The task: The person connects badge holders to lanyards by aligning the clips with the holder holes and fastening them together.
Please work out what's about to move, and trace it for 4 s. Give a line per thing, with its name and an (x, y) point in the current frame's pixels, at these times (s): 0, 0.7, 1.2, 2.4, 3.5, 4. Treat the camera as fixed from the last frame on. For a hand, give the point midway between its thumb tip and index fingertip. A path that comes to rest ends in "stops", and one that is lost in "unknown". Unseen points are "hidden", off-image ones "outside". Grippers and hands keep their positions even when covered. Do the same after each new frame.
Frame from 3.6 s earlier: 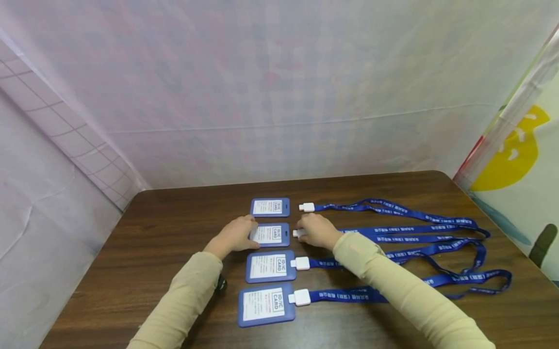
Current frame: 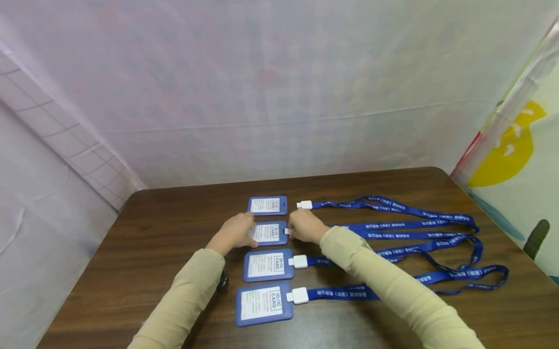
left hand: (253, 240) (253, 240) (254, 240) (256, 229) (252, 220) (251, 218)
right hand: (288, 235) (288, 235) (287, 235) (289, 232) (302, 207) (300, 204)

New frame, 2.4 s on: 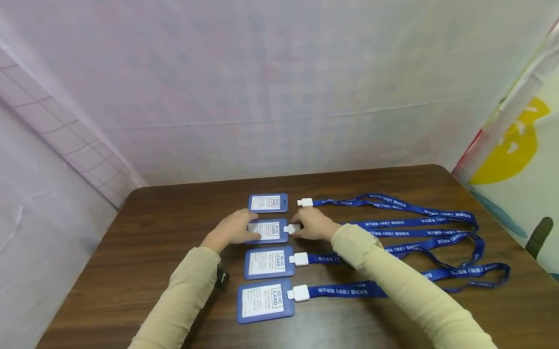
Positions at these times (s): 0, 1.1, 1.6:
left hand: (258, 226) (254, 218) (252, 215)
right hand: (290, 229) (302, 205) (301, 201)

